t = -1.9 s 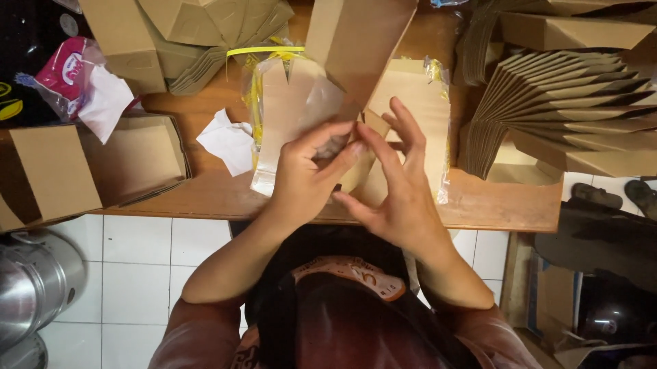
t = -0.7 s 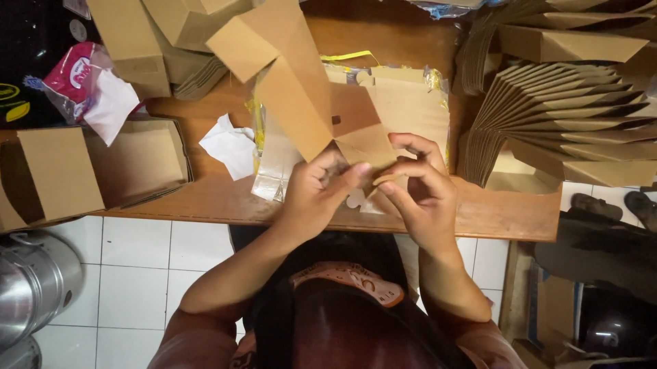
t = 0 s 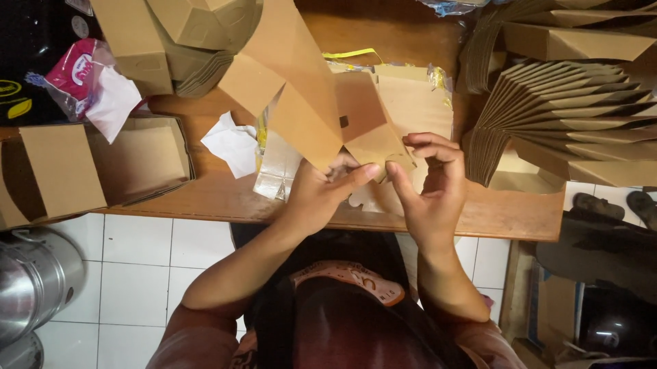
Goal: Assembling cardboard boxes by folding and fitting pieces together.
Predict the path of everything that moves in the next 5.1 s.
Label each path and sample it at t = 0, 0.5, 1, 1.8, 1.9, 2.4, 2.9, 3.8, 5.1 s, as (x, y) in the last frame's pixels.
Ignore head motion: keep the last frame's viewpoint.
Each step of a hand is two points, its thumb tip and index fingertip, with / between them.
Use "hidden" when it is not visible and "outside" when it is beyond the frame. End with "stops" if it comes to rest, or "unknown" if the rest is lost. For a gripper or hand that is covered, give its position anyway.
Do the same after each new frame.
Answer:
brown cardboard box: (323, 105) (317, 103) (330, 103) (361, 116) (363, 118) (359, 113) (347, 126) (346, 122) (337, 163)
left hand: (369, 173)/(371, 173) (370, 166)/(373, 160) (367, 173)/(371, 168) (370, 173)/(376, 142) (364, 171)/(372, 128) (373, 150)/(380, 130) (388, 158)/(383, 161) (392, 165)/(392, 160) (387, 181)/(390, 179)
right hand: (390, 161)/(417, 155) (387, 165)/(401, 155) (381, 175)/(389, 160) (387, 167)/(429, 152) (381, 170)/(417, 157) (386, 171)/(411, 155) (423, 163)/(426, 152) (407, 160)/(412, 157) (407, 178)/(414, 174)

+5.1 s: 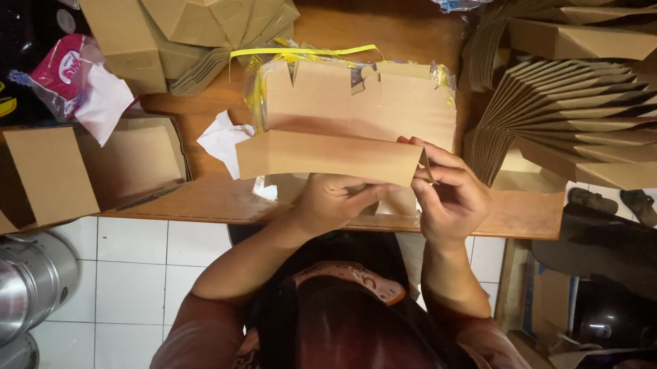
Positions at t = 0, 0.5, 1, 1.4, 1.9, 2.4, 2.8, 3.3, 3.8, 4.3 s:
brown cardboard box: (339, 164) (337, 155) (338, 159) (339, 159) (337, 156) (332, 172) (337, 171) (402, 167) (386, 140) (359, 118)
left hand: (391, 183)/(394, 181) (398, 183)/(396, 177) (400, 175)/(400, 175) (400, 174)/(403, 173) (398, 173)/(399, 170) (396, 177)/(398, 158) (399, 202)/(402, 166) (404, 244)/(425, 228) (322, 181)/(361, 166) (343, 192)/(346, 189)
right hand: (411, 180)/(418, 175) (406, 182)/(413, 171) (408, 178)/(413, 175) (407, 175)/(416, 172) (412, 172)/(416, 169) (403, 178)/(407, 176) (395, 182)/(409, 171) (481, 137)/(472, 145) (459, 122)/(489, 89) (357, 207)/(360, 183)

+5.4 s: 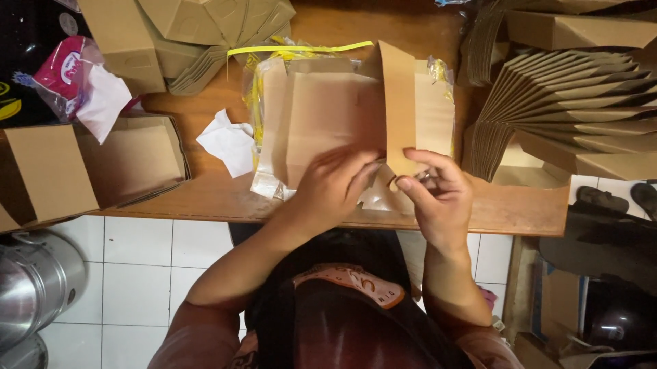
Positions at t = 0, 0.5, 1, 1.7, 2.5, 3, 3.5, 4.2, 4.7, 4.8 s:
brown cardboard box: (359, 118) (358, 113) (357, 113) (360, 112) (356, 111) (364, 107) (356, 108) (388, 107) stops
left hand: (380, 165)/(387, 156) (379, 166)/(377, 155) (378, 165)/(379, 154) (374, 161)/(385, 145) (376, 157)/(378, 142) (380, 161)/(379, 155) (378, 156)/(378, 153) (378, 168)/(389, 159) (386, 167)/(382, 158) (393, 164)/(386, 153)
right hand: (398, 182)/(414, 153) (391, 164)/(413, 142) (393, 153)/(415, 141) (390, 155)/(414, 139) (380, 159)/(398, 141) (359, 169)/(410, 116) (405, 153)/(407, 130) (393, 186)/(406, 175) (402, 174)/(430, 174) (414, 169)/(440, 172)

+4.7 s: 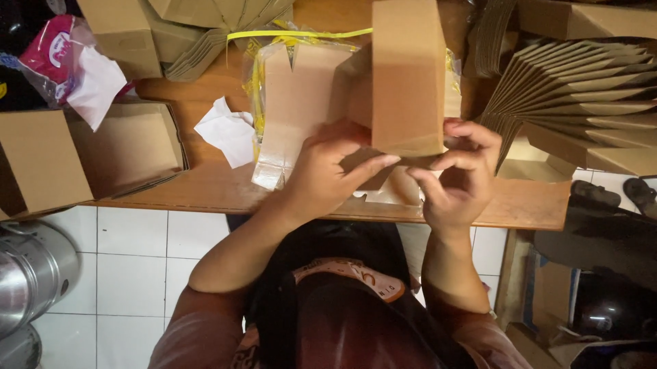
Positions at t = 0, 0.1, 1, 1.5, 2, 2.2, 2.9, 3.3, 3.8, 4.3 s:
brown cardboard box: (400, 94) (399, 95) (393, 90) (390, 88) (387, 87) (375, 97) (391, 125) (399, 130) (451, 140) (428, 110)
left hand: (394, 159)/(390, 150) (401, 156)/(394, 145) (394, 145)/(389, 149) (396, 148)/(400, 133) (384, 145)/(391, 144) (375, 154)/(382, 149) (319, 123)/(296, 85) (341, 130)/(342, 104) (375, 160)/(380, 134) (376, 173)/(390, 154)
right hand: (410, 167)/(438, 167) (422, 162)/(447, 165) (409, 143)/(439, 148) (406, 143)/(428, 146) (402, 148)/(398, 148) (442, 155)/(469, 133) (422, 153)/(419, 151) (415, 160)/(415, 158) (402, 179)/(411, 164) (418, 151)/(430, 147)

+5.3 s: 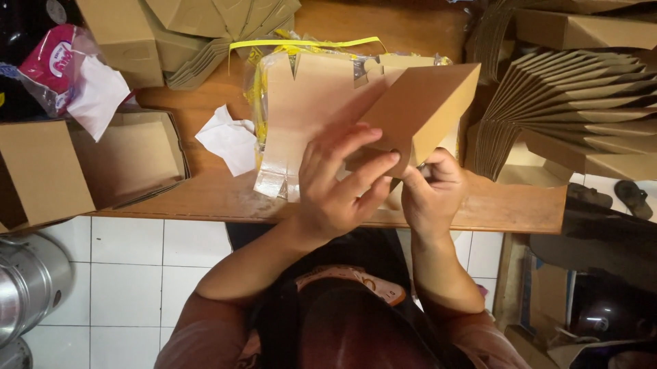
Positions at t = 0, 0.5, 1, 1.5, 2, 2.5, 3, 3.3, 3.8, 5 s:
brown cardboard box: (413, 123) (415, 130) (413, 134) (414, 135) (416, 148) (407, 150) (375, 177) (390, 180) (386, 178) (382, 169)
left hand: (389, 171)/(399, 156) (384, 167)/(393, 157) (383, 171)/(380, 161) (387, 175)/(383, 168) (392, 167)/(389, 136) (354, 146)/(362, 107) (316, 126)/(323, 96) (346, 139)/(346, 108) (335, 142)/(337, 115) (354, 156)/(349, 120)
right hand: (404, 169)/(417, 165) (401, 166)/(415, 168) (396, 170)/(405, 167) (394, 171)/(400, 163) (393, 164)/(394, 149) (378, 157)/(369, 145) (433, 153)/(450, 136) (436, 146)/(444, 129) (430, 144)/(430, 124) (405, 152)/(410, 123)

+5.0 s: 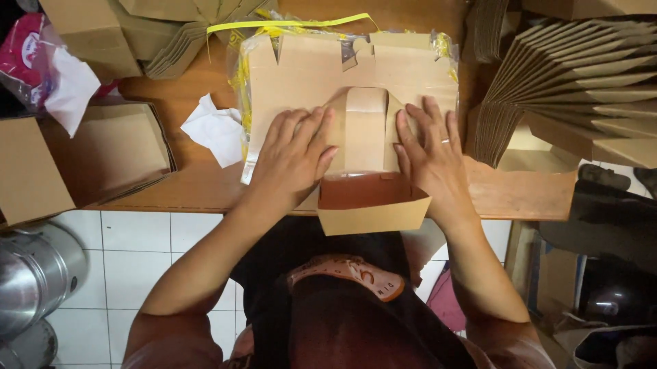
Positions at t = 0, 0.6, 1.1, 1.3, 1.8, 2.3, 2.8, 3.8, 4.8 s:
brown cardboard box: (370, 164) (370, 163) (369, 165) (366, 180) (377, 210) (364, 174) (482, 160) (618, 185) (601, 142)
left hand: (339, 151)/(333, 113) (344, 133)/(348, 90) (345, 141)/(328, 94) (345, 160)/(332, 118) (346, 237)/(343, 202) (332, 184)/(310, 171) (392, 190)/(399, 150) (538, 209)/(560, 149) (537, 134)/(518, 122)
right hand: (394, 144)/(398, 114) (384, 121)/(379, 94) (404, 129)/(412, 93) (393, 172)/(408, 141) (442, 199)/(429, 190) (413, 193)/(419, 196) (522, 185)/(521, 184) (654, 197)/outside (625, 155)/(627, 134)

